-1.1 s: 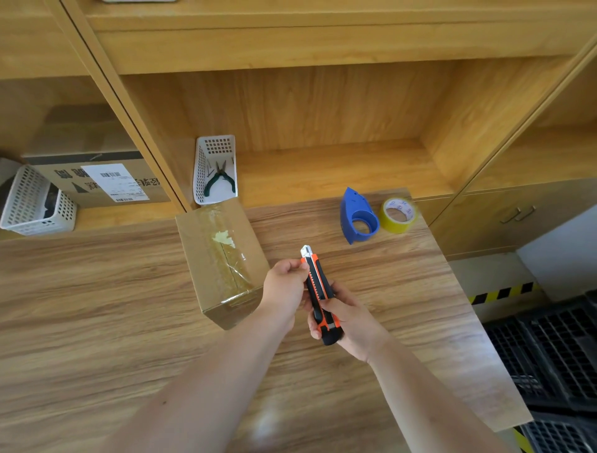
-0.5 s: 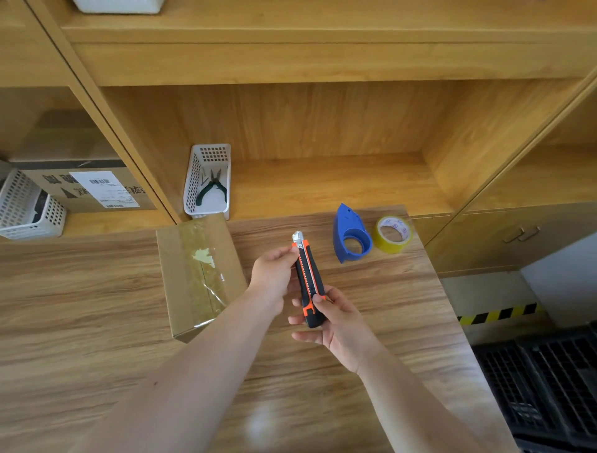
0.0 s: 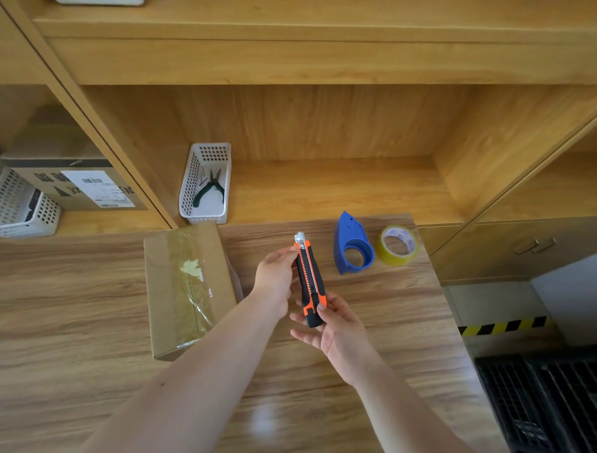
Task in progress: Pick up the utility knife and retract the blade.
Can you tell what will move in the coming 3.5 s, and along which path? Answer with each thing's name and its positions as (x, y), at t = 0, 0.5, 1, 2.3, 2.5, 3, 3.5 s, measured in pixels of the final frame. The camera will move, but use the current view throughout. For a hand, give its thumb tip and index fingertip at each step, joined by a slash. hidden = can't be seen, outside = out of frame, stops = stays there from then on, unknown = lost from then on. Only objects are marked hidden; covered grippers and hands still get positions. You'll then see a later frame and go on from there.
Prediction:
orange and black utility knife: (309, 279) (315, 269) (316, 272) (319, 265) (319, 262) (316, 257) (316, 255)
left hand: (297, 249)/(300, 251) (298, 242)/(307, 246) (299, 245)/(308, 254) (308, 254)/(315, 254) (310, 255)/(318, 255) (308, 255)/(320, 261) (310, 262)/(317, 263)
right hand: (312, 304)/(307, 297) (322, 291)/(315, 284) (323, 291)/(315, 286) (326, 282)/(319, 276) (325, 278)/(319, 274) (313, 286)/(318, 267) (318, 286)/(322, 276)

